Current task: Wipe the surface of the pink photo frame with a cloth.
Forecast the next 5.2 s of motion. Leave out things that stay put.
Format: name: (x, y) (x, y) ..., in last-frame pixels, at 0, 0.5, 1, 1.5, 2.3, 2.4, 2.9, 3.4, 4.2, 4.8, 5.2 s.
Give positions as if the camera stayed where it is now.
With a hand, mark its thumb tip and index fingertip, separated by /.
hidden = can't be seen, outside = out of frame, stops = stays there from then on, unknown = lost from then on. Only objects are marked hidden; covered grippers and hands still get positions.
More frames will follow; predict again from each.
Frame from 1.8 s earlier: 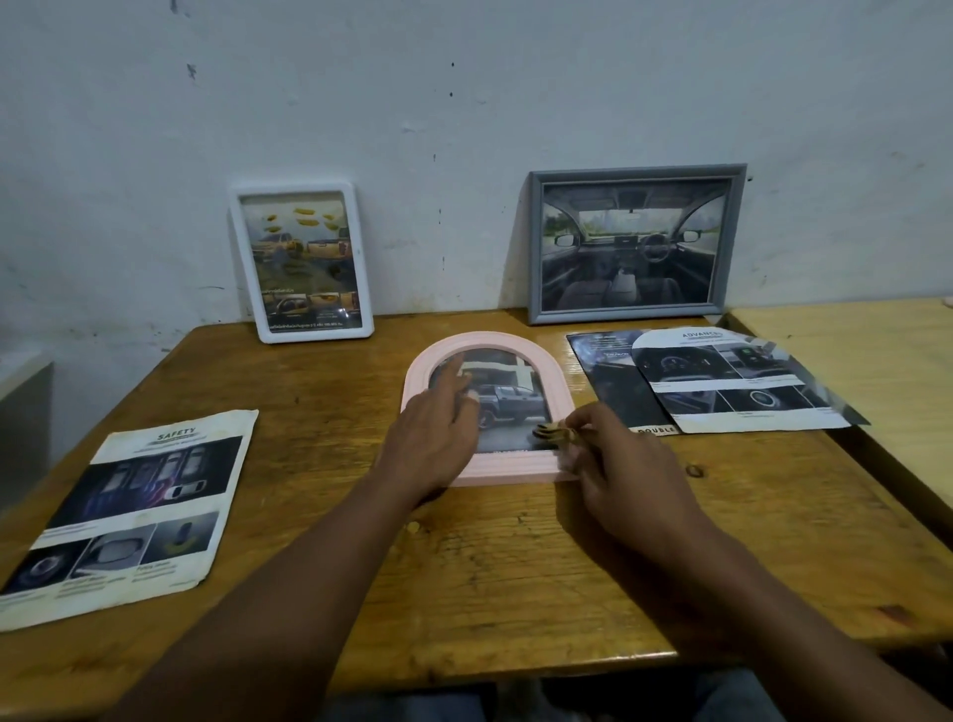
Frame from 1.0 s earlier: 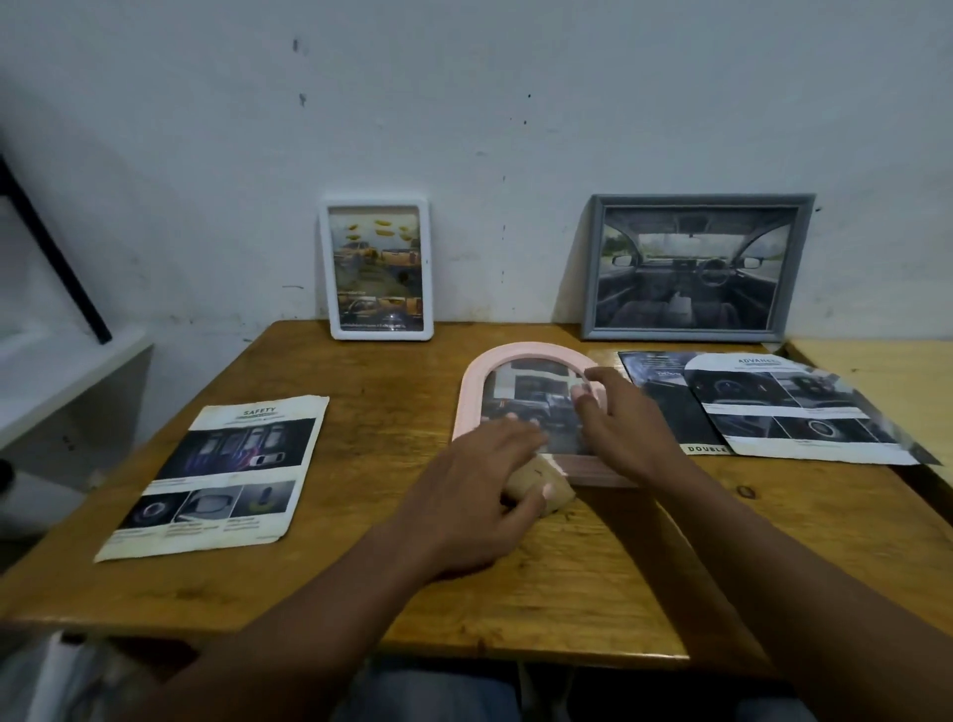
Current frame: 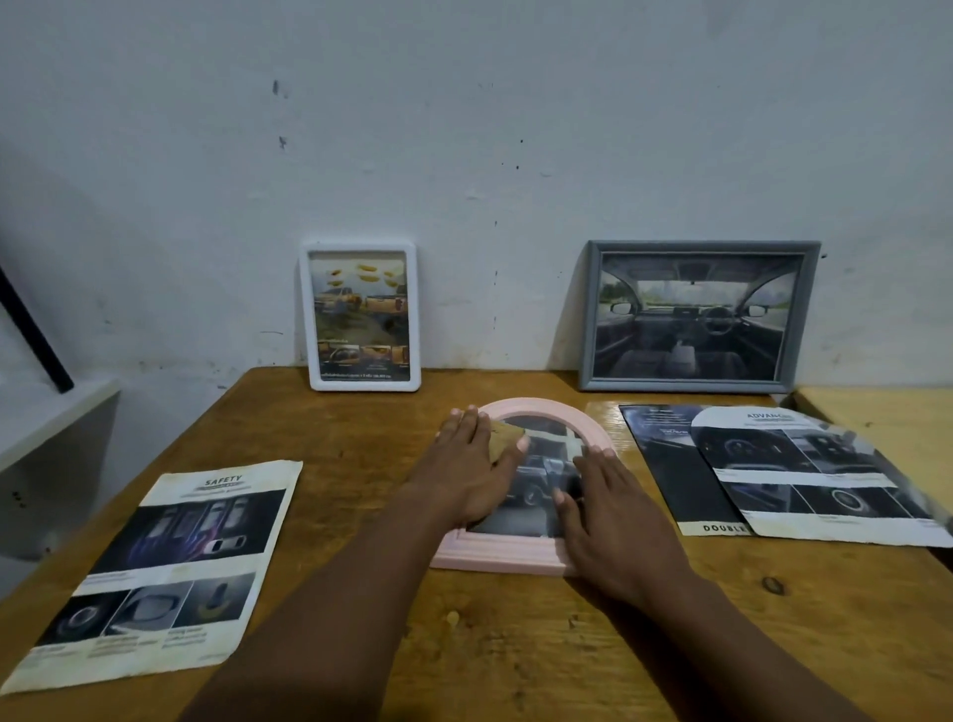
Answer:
brown cloth: (503, 441) (459, 408) (558, 412) (699, 560) (750, 606) (757, 612) (793, 644) stops
pink arched photo frame: (529, 481) (535, 480) (546, 483) (537, 480) (540, 478) (540, 481) (531, 464) (550, 426) (512, 327) (501, 320) (502, 317)
left hand: (521, 440)/(487, 409) (463, 417)/(436, 380) (504, 436)/(488, 399) (496, 416)/(487, 393) (479, 473)/(450, 443) (479, 473)/(450, 445) (464, 442)/(429, 410) (479, 408)/(451, 381) (448, 344)/(430, 267) (450, 327)/(442, 271) (458, 321)/(446, 266)
right hand: (557, 487)/(571, 450) (472, 441)/(456, 429) (571, 425)/(567, 429) (680, 509)/(672, 518) (598, 473)/(639, 439) (593, 475)/(635, 442) (596, 460)/(622, 426) (632, 399)/(634, 396) (575, 322)/(608, 251) (551, 317)/(567, 259) (554, 316)/(569, 257)

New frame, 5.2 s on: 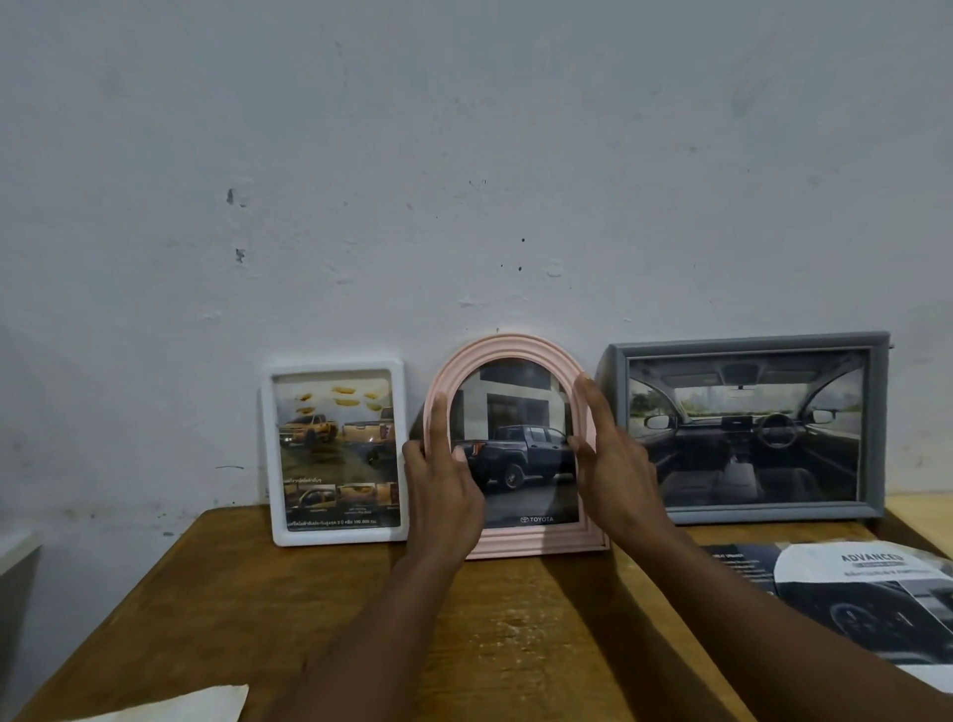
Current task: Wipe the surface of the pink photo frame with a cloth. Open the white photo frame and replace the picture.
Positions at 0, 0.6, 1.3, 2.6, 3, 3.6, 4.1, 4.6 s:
white photo frame: (337, 451) (337, 451) (334, 455) (586, 617) outside outside outside outside
Double Cab car picture: (337, 451) (337, 451) (335, 454) (578, 607) hidden hidden hidden hidden
left hand: (457, 450)/(439, 388) (470, 458)/(435, 391) (295, 508)/(244, 454) (461, 587)/(440, 530) (518, 527)/(508, 486) (487, 649)/(459, 591) (505, 652)/(465, 581) (530, 647)/(440, 558)
right hand: (576, 437)/(590, 368) (575, 438)/(593, 385) (386, 497)/(395, 448) (595, 510)/(580, 450) (572, 626)/(572, 644) (591, 678)/(612, 617) (569, 620)/(600, 581) (573, 541)/(585, 525)

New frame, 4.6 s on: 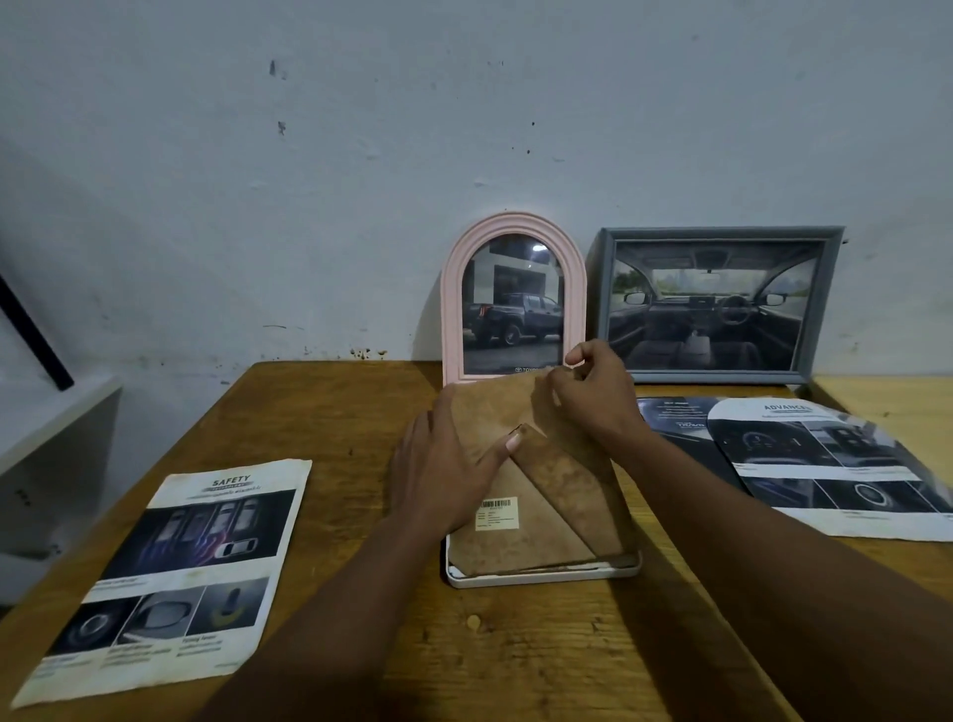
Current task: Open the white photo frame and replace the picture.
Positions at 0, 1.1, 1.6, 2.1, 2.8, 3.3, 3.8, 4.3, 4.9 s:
white photo frame: (539, 509) (499, 475) (478, 483) stops
brown frame backing board: (536, 476) (660, 462) stops
Double Cab car picture: hidden (502, 471) (475, 477) (472, 474) (546, 425) (841, 462) (812, 467) (805, 468) (813, 467)
left hand: (517, 431)/(453, 381) (479, 435)/(448, 394) (448, 442)/(421, 407) (446, 439)/(419, 408) (505, 424)/(475, 371) (817, 497)/(793, 461) (816, 480)/(784, 485) (807, 483)/(772, 459) (448, 449)/(433, 409)
right hand: (555, 371)/(565, 362) (665, 440)/(693, 429) (493, 467)/(517, 399) (482, 460)/(500, 402) (599, 367)/(592, 316) (882, 422)/(856, 376) (817, 461)/(815, 430) (789, 456)/(786, 421) (483, 435)/(474, 408)

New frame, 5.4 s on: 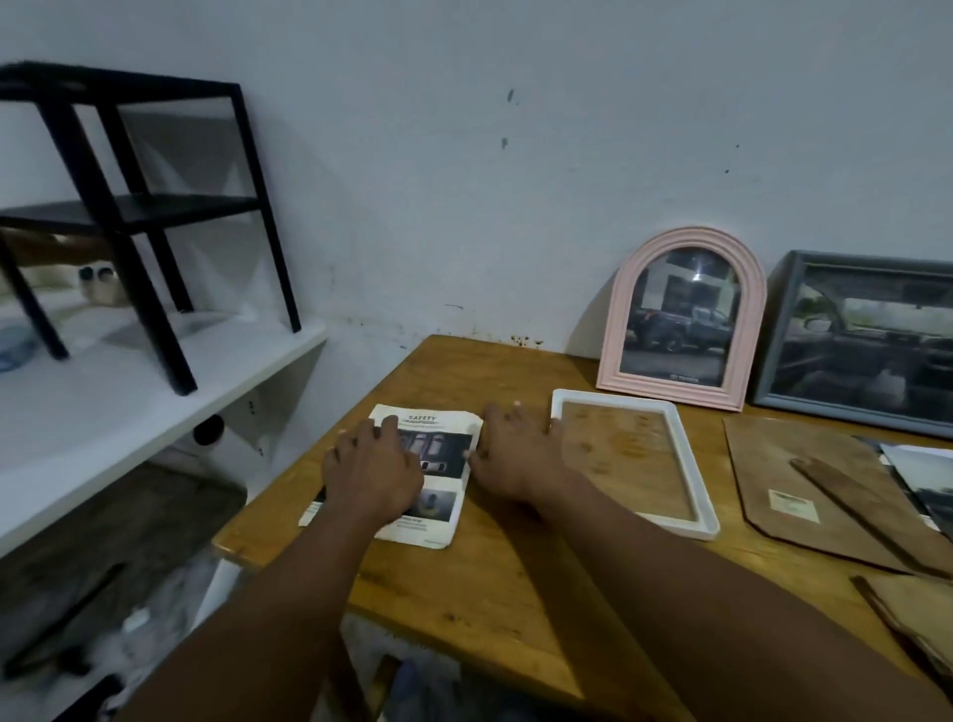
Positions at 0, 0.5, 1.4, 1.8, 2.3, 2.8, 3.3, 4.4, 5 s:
white photo frame: (628, 459) (628, 459) (628, 459) (628, 459) (632, 457) (656, 464) stops
brown frame backing board: (834, 491) (834, 491) (834, 491) (834, 491) (849, 491) (813, 468) (653, 465) stops
Safety brochure picture: (405, 473) (410, 475) (596, 437) (612, 464) (608, 462) (621, 466) hidden hidden hidden
left hand: (414, 448)/(392, 419) (410, 455)/(386, 424) (561, 430)/(549, 395) (578, 443)/(578, 412) (592, 450)/(593, 411) (608, 451)/(604, 416) (594, 419)/(591, 384) (627, 427)/(615, 392) (627, 424)/(618, 385)
right hand: (466, 450)/(479, 409) (421, 454)/(452, 395) (610, 393)/(616, 335) (636, 439)/(641, 408) (714, 431)/(736, 403) (811, 447)/(815, 446) (642, 454)/(648, 419) (660, 419)/(670, 410) (659, 434)/(663, 426)

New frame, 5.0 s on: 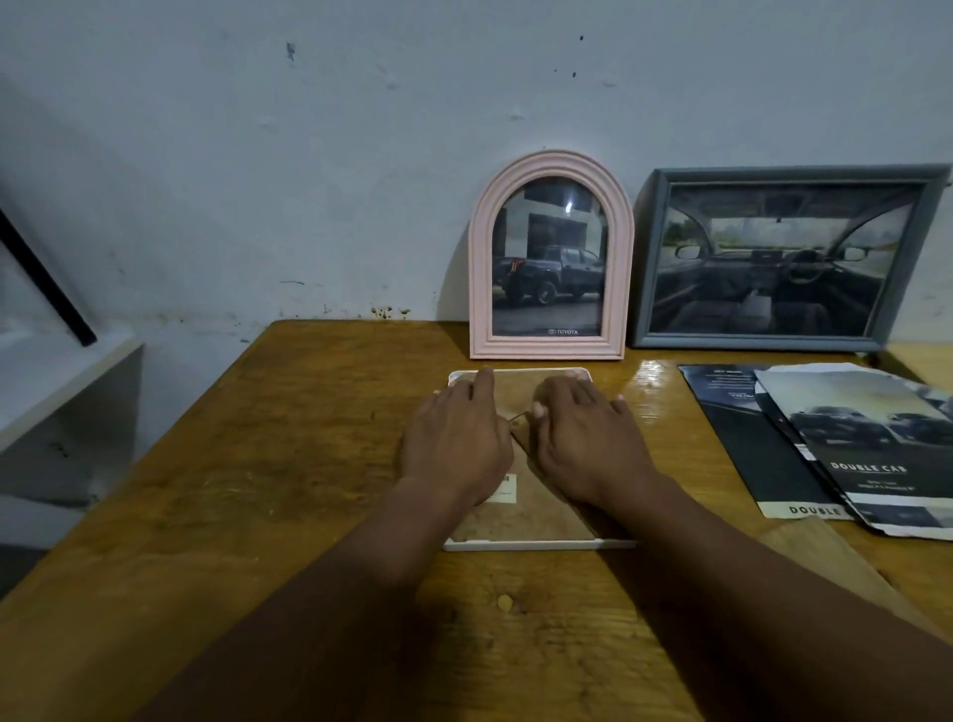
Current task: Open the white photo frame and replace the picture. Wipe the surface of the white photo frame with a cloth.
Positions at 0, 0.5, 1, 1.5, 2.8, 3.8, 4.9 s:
brown cloth: (841, 569) (841, 569) (841, 569) (841, 569) (725, 474) (580, 411) (538, 508)
white photo frame: (532, 459) (538, 464) (669, 447) (549, 504) (563, 513) (553, 498) (552, 501)
brown frame backing board: (532, 459) (543, 480) hidden hidden hidden hidden hidden
left hand: (500, 403)/(487, 356) (507, 436)/(490, 385) (558, 324)/(537, 296) (517, 415)/(493, 382) (528, 416)/(505, 362) (486, 425)/(460, 385) (482, 422)/(462, 387)
right hand: (536, 408)/(543, 393) (591, 402)/(602, 393) (713, 271)/(682, 282) (584, 452)/(592, 415) (691, 453)/(670, 409) (576, 430)/(570, 388) (554, 517)/(526, 485)

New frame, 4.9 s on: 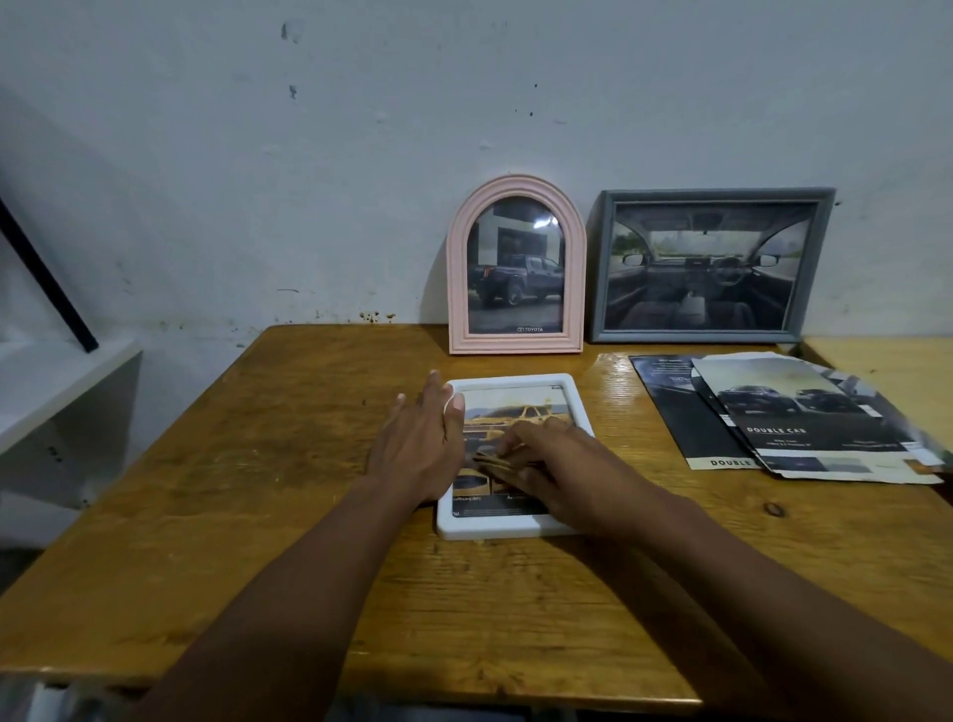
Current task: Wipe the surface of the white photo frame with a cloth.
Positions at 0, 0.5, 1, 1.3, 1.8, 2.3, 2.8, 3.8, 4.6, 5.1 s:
brown cloth: (506, 466) (485, 489) (526, 374) (528, 406) (528, 480) (604, 393) (566, 397) (498, 561) (474, 508) (486, 407)
left hand: (459, 398)/(442, 374) (459, 397)/(441, 376) (466, 401)/(445, 369) (466, 404)/(446, 372) (469, 404)/(446, 377) (480, 400)/(452, 373) (489, 431)/(459, 389) (531, 468)/(505, 400) (459, 486)/(440, 440) (478, 392)/(450, 353)
right hand: (519, 471)/(495, 446) (498, 501)/(475, 470) (535, 380)/(516, 356) (538, 414)/(522, 381) (541, 493)/(512, 469) (614, 379)/(588, 374) (582, 413)/(562, 398) (586, 416)/(583, 401) (551, 450)/(560, 422) (548, 452)/(551, 420)

